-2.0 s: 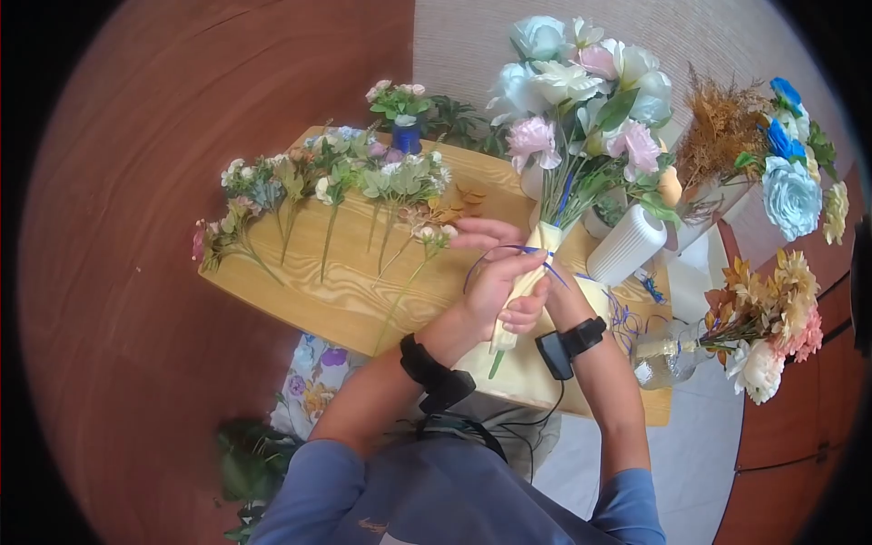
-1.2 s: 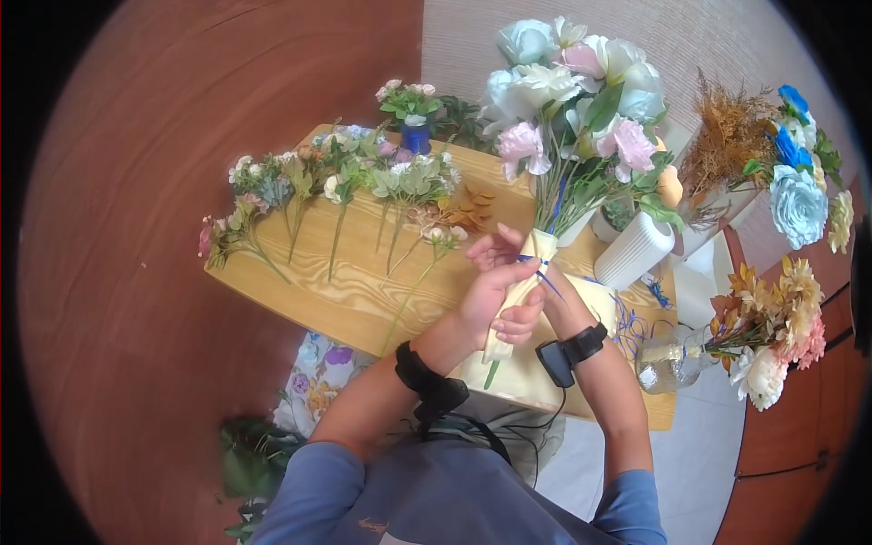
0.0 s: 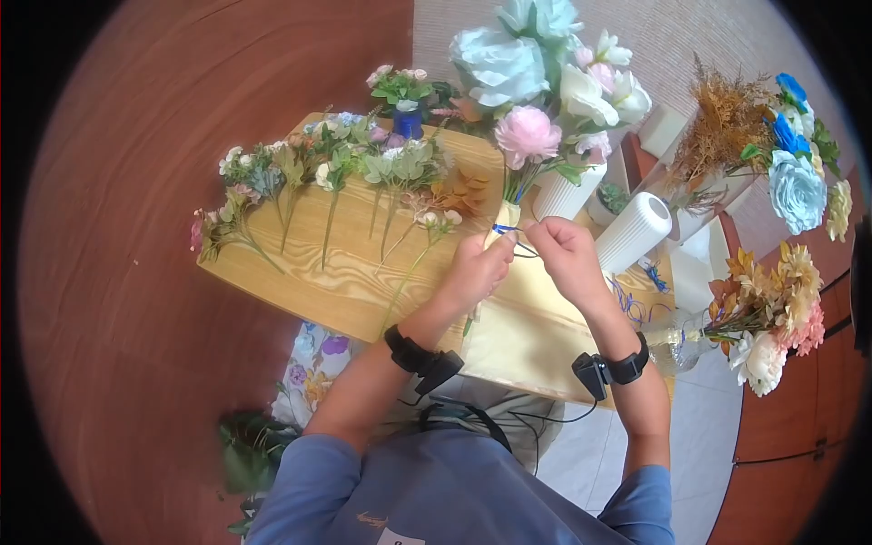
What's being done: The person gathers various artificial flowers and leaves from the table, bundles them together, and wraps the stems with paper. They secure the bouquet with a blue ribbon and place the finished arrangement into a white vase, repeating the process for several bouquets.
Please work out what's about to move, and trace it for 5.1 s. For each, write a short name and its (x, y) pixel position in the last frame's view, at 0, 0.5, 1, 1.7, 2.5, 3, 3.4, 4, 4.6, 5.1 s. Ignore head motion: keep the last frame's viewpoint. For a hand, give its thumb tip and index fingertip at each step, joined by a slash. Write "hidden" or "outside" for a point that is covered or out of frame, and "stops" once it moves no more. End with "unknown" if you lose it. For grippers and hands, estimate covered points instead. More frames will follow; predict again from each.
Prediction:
pale blue and pink bouquet with paper-wrapped stems: (534, 123) (537, 124) (501, 104) (535, 112) (505, 112) (505, 119) (495, 123) (475, 160) (501, 184) (498, 199)
blue ribbon: (505, 229) (488, 226) (471, 223) (513, 242) (477, 221) (474, 225) (471, 231) (461, 254) (480, 268) (494, 272)
left hand: (509, 233)/(507, 258) (503, 250)/(505, 250) (480, 219)/(489, 255) (497, 238)/(501, 282) (471, 218)/(480, 254) (474, 224)/(474, 251) (475, 230)/(477, 257) (464, 255)/(464, 277) (482, 275)/(469, 258) (484, 275)/(482, 272)
right hand: (527, 224)/(539, 255) (453, 247)/(468, 260) (518, 218)/(509, 215) (481, 233)/(457, 219) (505, 218)/(516, 237) (501, 224)/(509, 247) (494, 242)/(504, 238) (481, 263)/(480, 257) (495, 274)/(498, 275) (493, 277)/(496, 278)

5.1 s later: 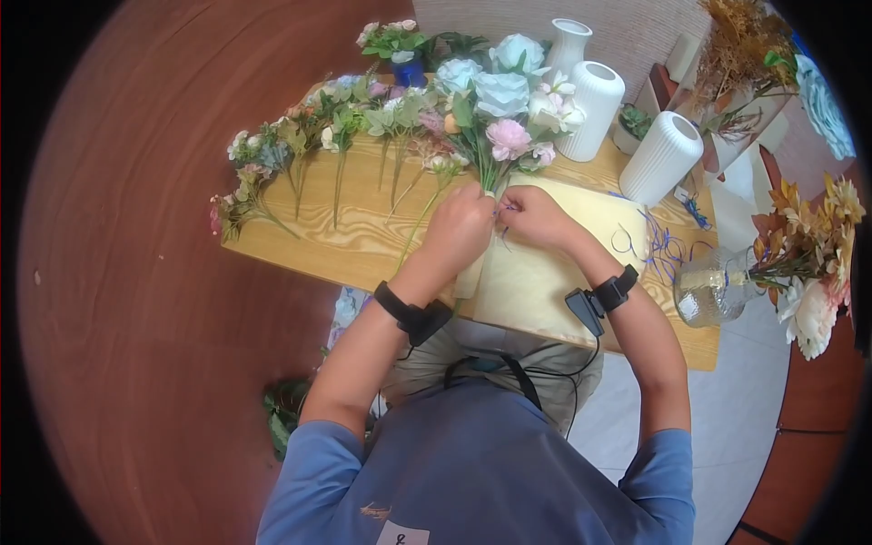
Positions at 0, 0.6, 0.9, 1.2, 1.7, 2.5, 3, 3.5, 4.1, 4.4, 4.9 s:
pale blue and pink bouquet with paper-wrapped stems: (496, 129) (502, 121) (496, 120) (494, 120) (499, 116) (497, 114) (495, 115) (504, 112) (503, 117) stops
left hand: (490, 212)/(487, 210) (492, 208)/(489, 204) (485, 206)/(483, 206) (484, 208)/(482, 206) (491, 211)/(489, 207) (486, 208)/(483, 192) (486, 199)/(490, 150) (492, 201)/(490, 190) (495, 202)/(492, 202) (498, 198)/(491, 206) (486, 204)/(478, 208)
right hand: (503, 213)/(508, 215) (495, 194)/(500, 201) (492, 179)/(496, 193) (511, 151)/(494, 185) (493, 156)/(482, 186) (498, 192)/(485, 180) (495, 194)/(485, 187) (507, 193)/(501, 186) (515, 191)/(515, 181) (509, 215)/(509, 212) (515, 217)/(524, 227)

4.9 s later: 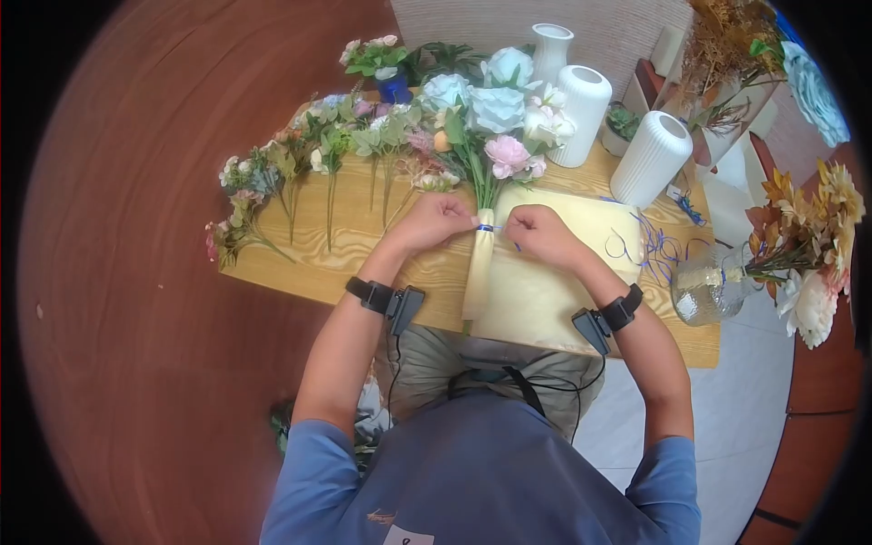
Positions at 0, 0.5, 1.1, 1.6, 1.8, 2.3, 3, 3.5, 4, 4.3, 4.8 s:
pale blue and pink bouquet with paper-wrapped stems: (488, 134) (487, 142) (497, 137) (488, 121) (486, 106) (484, 79) outside outside outside outside outside
blue ribbon: (485, 228) (485, 232) (488, 230) (485, 229) (482, 226) (477, 207) (454, 35) outside outside outside outside
white vase with flared neck: (549, 50) (549, 50) (549, 50) (549, 50) (549, 50) (549, 50) (549, 50) (540, 60) (523, 67) (510, 69) (513, 68)
left hand: (476, 221)/(469, 225) (468, 227)/(459, 231) (478, 225)/(475, 235) (481, 228)/(482, 226) (480, 225)/(481, 216) (468, 208)/(469, 185) (440, 21)/(424, 1) outside outside outside (511, 8)/outside
right hand: (507, 231)/(516, 241) (511, 235)/(517, 248) (503, 225)/(505, 232) (494, 219)/(491, 224) (490, 212)/(480, 209) (502, 223)/(498, 228) (539, 135)/(543, 129) (544, 33)/(565, 13) (528, 43)/(547, 29) (512, 47)/(527, 23) outside

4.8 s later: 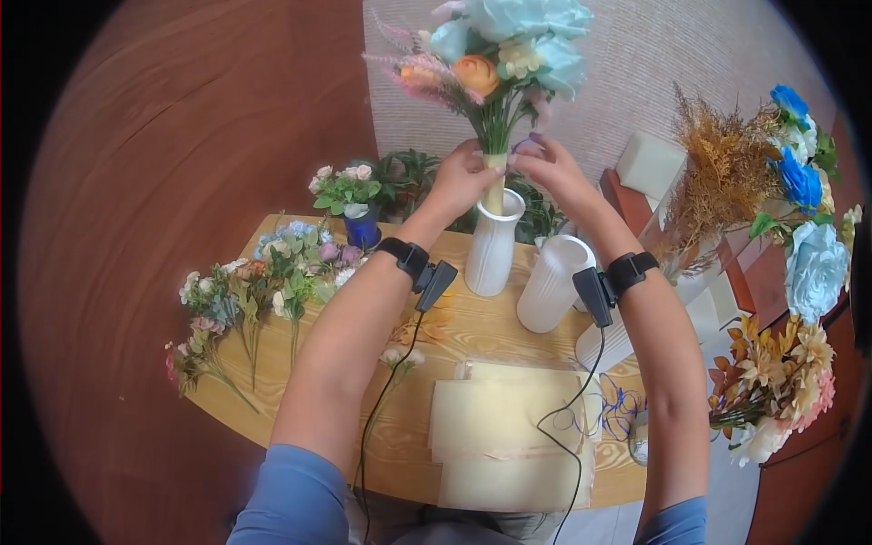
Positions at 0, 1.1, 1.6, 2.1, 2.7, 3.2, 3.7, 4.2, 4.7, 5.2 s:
pale blue and pink bouquet with paper-wrapped stems: (496, 75) (497, 126) (509, 127) stops
cream rosebud stem: (395, 373) (395, 373) (395, 373) (395, 373) (395, 373) (395, 373) (373, 425) (391, 400) (419, 356) (429, 331)
left hand: (502, 170)/(494, 147) (515, 232)/(505, 206) (520, 236)/(496, 204) (522, 239)/(495, 210) (489, 272)/(474, 246) (417, 342)/(408, 342) (371, 436)/(348, 439) (383, 423)/(371, 424) (414, 375)/(403, 381) (421, 350)/(421, 364)
right hand: (516, 159)/(531, 139) (526, 206)/(537, 197) (535, 260)/(553, 238) (537, 268)/(559, 243) (532, 244)/(553, 217) (526, 369)/(540, 350) (488, 437)/(510, 411) (485, 437)/(507, 410) (480, 433)/(505, 412) (429, 408)/(430, 407)

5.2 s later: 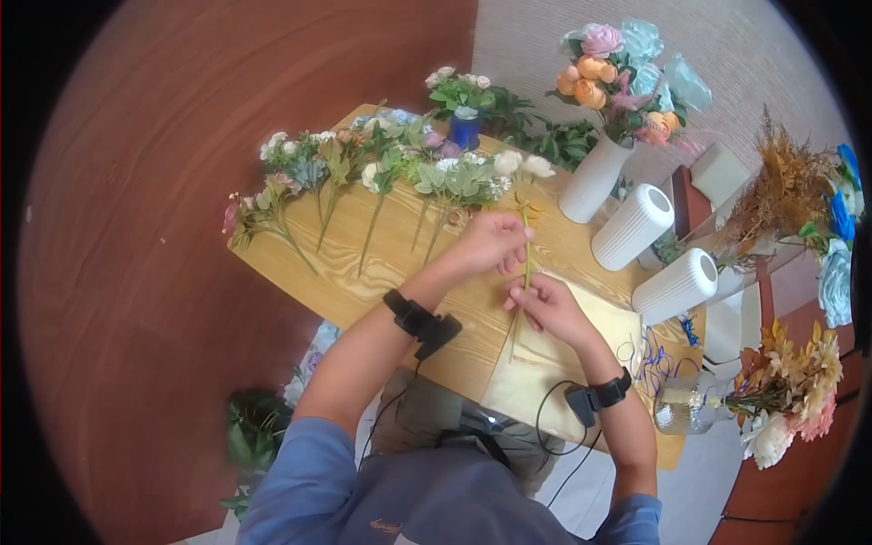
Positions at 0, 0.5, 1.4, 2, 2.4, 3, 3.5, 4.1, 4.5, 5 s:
cream rosebud stem: (526, 225) (539, 223) (556, 201) (534, 214) (543, 216) (575, 230) (570, 239) (547, 201) (536, 199) (568, 171)
golden leaf sprig: (507, 208) (499, 222) (474, 157) (514, 172) (521, 177) (563, 176) (541, 175) (522, 163) (533, 169) hidden
orange and rust flower bunch: (338, 159) (338, 159) (338, 159) (338, 159) (338, 159) (338, 159) (338, 150) (369, 128) (458, 157) (491, 160)
left hand: (527, 230)/(521, 244) (447, 263)/(438, 261) (484, 261)/(481, 267) (496, 277)/(497, 280) (498, 281)/(496, 281) (387, 217)/(385, 216) (335, 204)/(328, 205) (411, 208)/(408, 200) (476, 252)/(469, 253) (493, 258)/(495, 256)
right hand: (519, 288)/(515, 291) (520, 273)/(512, 268) (522, 258)/(513, 251) (497, 269)/(492, 267) (496, 270)/(489, 261) (516, 260)/(508, 261) (509, 269)/(503, 271) (502, 253)/(493, 251) (494, 248)/(485, 242) (498, 256)/(492, 245)

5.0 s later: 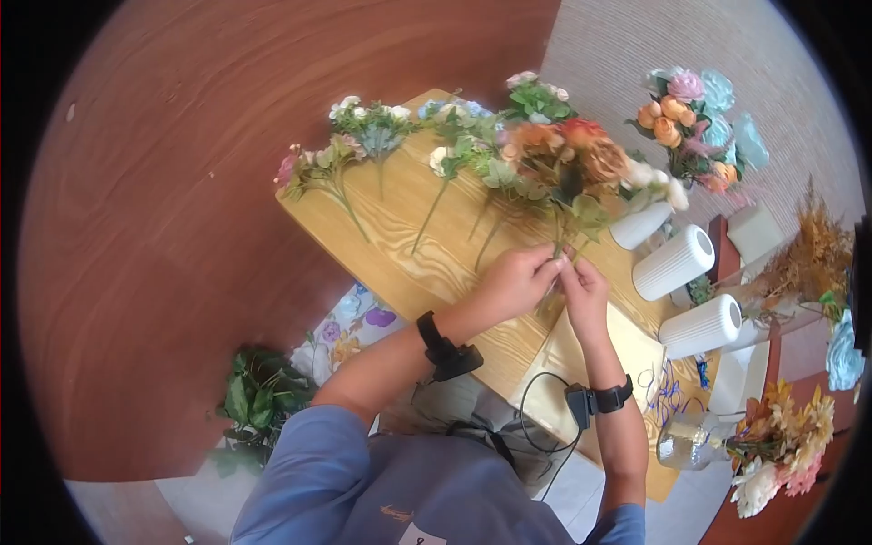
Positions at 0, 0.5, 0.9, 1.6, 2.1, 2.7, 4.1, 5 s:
cream rosebud stem: (640, 198) (648, 199) (680, 194) (680, 175) (697, 179) hidden hidden hidden
orange and rust flower bunch: (570, 170) (584, 170) (607, 150) (593, 152) (618, 153) (651, 155) hidden (557, 145)
white flower bunch with greenery: (515, 184) (515, 184) (515, 184) (507, 163) (458, 114) (469, 97) (597, 150) (627, 182)
left hand: (560, 262)/(560, 261) (565, 265)/(566, 246) (513, 240)/(504, 227) (486, 228)/(483, 227) (458, 200)/(450, 199) (482, 193)/(474, 189) (575, 264)/(580, 267) (537, 254)/(537, 248)
right hand: (561, 262)/(556, 250) (575, 261)/(564, 252) (617, 245)/(597, 237) (614, 252)/(595, 250) (609, 253)/(600, 245) (609, 243)/(600, 238) (579, 236)/(576, 249) (582, 249)/(580, 241)

